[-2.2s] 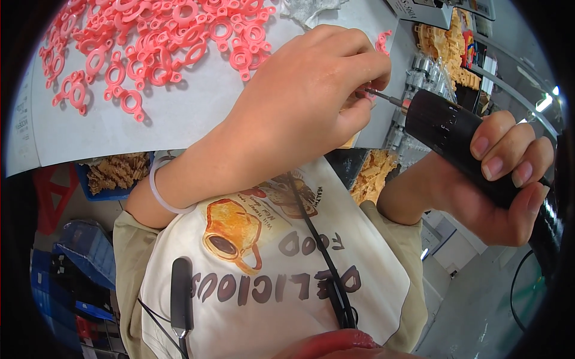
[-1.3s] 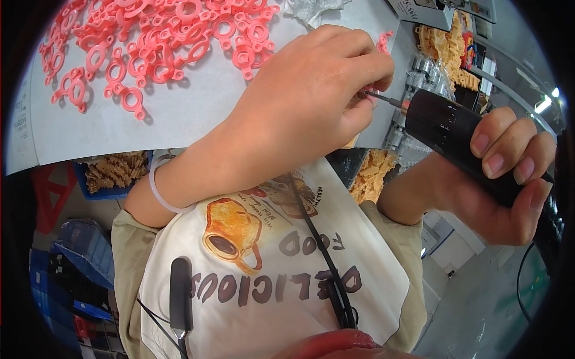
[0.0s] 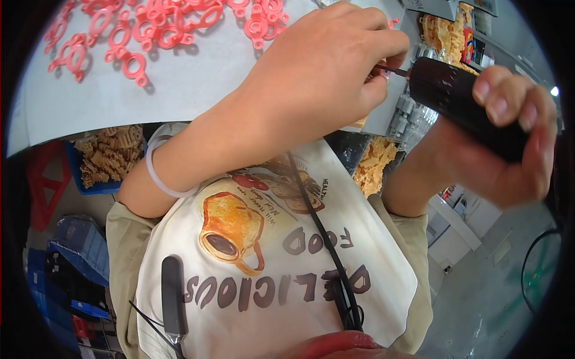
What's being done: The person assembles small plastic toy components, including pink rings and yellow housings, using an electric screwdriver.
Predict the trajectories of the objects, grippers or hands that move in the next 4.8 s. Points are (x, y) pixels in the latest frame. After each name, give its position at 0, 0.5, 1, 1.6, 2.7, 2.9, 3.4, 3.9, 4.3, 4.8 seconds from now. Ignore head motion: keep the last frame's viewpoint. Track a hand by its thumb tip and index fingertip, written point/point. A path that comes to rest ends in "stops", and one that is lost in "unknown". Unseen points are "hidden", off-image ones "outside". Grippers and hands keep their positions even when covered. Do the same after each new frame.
black electric screwdriver: (476, 108) (495, 180) (470, 154) (471, 145) (446, 224) (436, 223) (418, 237) (421, 225) (398, 161) (422, 209)
left hand: (384, 79)/(389, 60) (347, 113)/(382, 77) unknown
right hand: (543, 148)/(524, 122) (518, 193)/(532, 159) (487, 156)/(501, 126) (487, 146)/(496, 111) (461, 235)/(474, 205) (451, 235)/(464, 204) (431, 249)/(451, 223) (435, 241)/(450, 216) (407, 195)/(409, 175) (448, 216)/(459, 196)

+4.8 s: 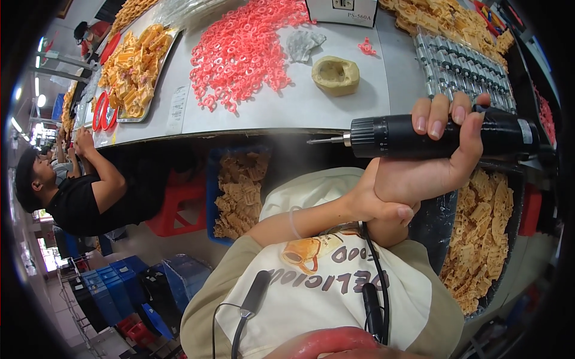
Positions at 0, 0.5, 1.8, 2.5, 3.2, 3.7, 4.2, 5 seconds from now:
black electric screwdriver: (440, 136) (404, 120) (456, 124) (452, 124) (459, 133) (457, 135) (416, 68) (389, 56)
crumpled gray-white cloth: (304, 45) (304, 45) (304, 45) (386, 122) (389, 134) (365, 179) (290, 32) (290, 32)
left hand: (401, 210)/(420, 148) (384, 226)/(415, 179) (298, 42)/(297, 32) (368, 136)/(369, 119) (372, 147)/(369, 132) (356, 183)/(354, 178) (289, 41)/(277, 24) (93, 191)/(105, 189)
right hand: (481, 118)/(478, 90) (437, 85)/(427, 65) (489, 105)/(484, 92) (500, 117)/(494, 97) (504, 129)/(496, 97) (503, 127)/(485, 79) (404, 51)/(434, 37) (379, 69)/(379, 39)

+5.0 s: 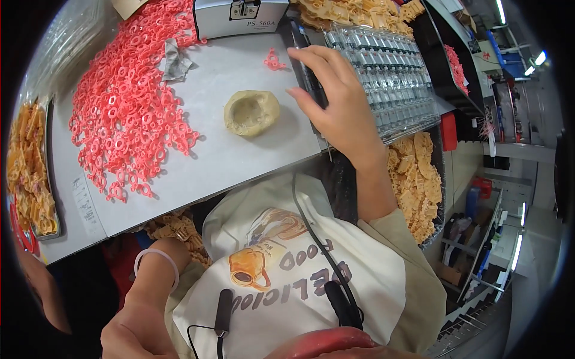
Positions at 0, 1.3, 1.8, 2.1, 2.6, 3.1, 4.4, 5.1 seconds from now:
left hand: outside (202, 202)/(185, 186) (198, 177)/(198, 170) (196, 179)/(197, 172) (191, 175)/(194, 168) (197, 179)/(198, 167) (219, 203)/(221, 199) (210, 188)/(212, 180)
right hand: (297, 92)/(296, 56) (258, 244)/(267, 231) (266, 241)/(260, 230) (287, 260)/(279, 245) (323, 278)/(304, 281) (322, 234)/(297, 240) outside outside

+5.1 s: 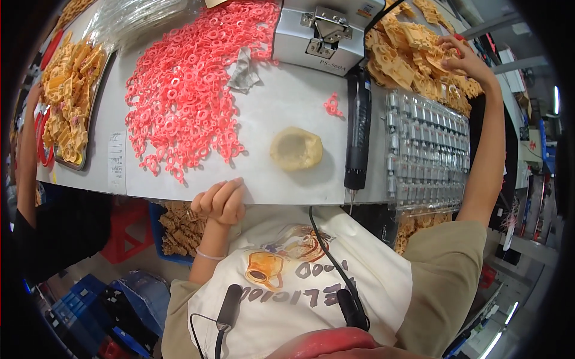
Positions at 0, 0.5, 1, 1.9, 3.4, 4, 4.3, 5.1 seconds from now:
left hand: (237, 194)/(241, 187) (232, 187)/(240, 179) (230, 187)/(237, 177) (229, 182)/(233, 173) (225, 187)/(234, 180) (223, 191)/(232, 182) (223, 198)/(228, 183) (235, 215)/(237, 198)
right hand: (444, 64)/(437, 47) (443, 63)/(443, 45) (417, 64)/(421, 44) (412, 63)/(419, 42) (476, 83)/(482, 75) (464, 62)/(464, 53) (454, 49)/(449, 40) outside

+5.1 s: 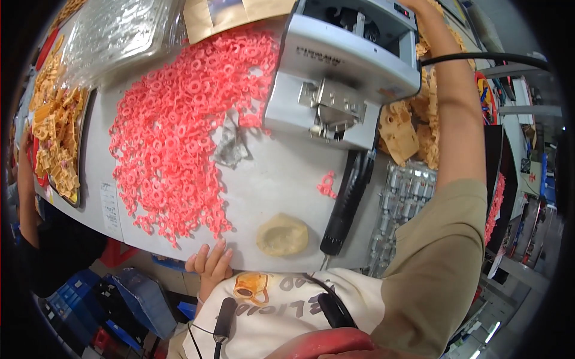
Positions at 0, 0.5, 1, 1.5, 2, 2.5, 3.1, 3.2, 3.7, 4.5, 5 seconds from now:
bunch of yellow plastic housings: hidden hidden hidden (428, 2) (426, 0) (431, 3) outside outside (288, 7) hidden hidden
left hand: (227, 265)/(229, 249) (227, 257)/(232, 239) (233, 258)/(237, 251) (233, 256)/(237, 251) (233, 251)/(236, 250) (237, 251)/(241, 251) (245, 246)/(247, 245) stops
right hand: (380, 3)/outside (441, 71)/(426, 58) outside (404, 4)/outside (392, 4)/outside (445, 32)/(447, 20) (242, 61)/(229, 52) (267, 37)/(262, 32) (291, 15)/(301, 9) outside (327, 5)/(337, 3)

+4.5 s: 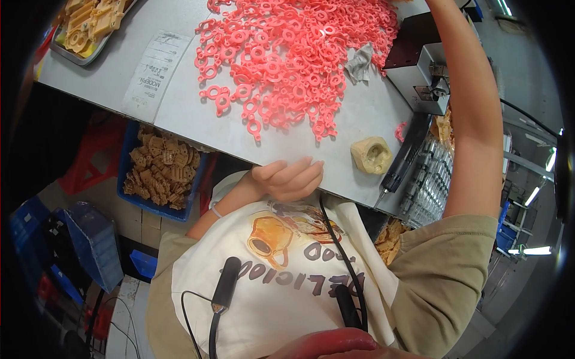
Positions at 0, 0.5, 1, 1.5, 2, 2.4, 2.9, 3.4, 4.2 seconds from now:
bunch of yellow plastic housings: hidden hidden hidden (493, 160) (447, 111) stops
yellow plastic housing: hidden hidden hidden hidden hidden (464, 73) (466, 66) (467, 111) hidden
left hand: (313, 174)/(316, 172) (312, 172)/(317, 169) (305, 172)/(309, 170) (297, 164)/(303, 166) (280, 168)/(289, 153) (265, 171)/(270, 154) (259, 175)/(263, 161) (263, 172)/(265, 151) (275, 161)/(285, 142)
right hand: outside (402, 12)/(407, 15) outside (512, 150)/(507, 126) (477, 121)/(474, 110) (466, 78)/(480, 73) (463, 74)/(465, 69) (467, 121)/(463, 103) (464, 143)/(475, 124)

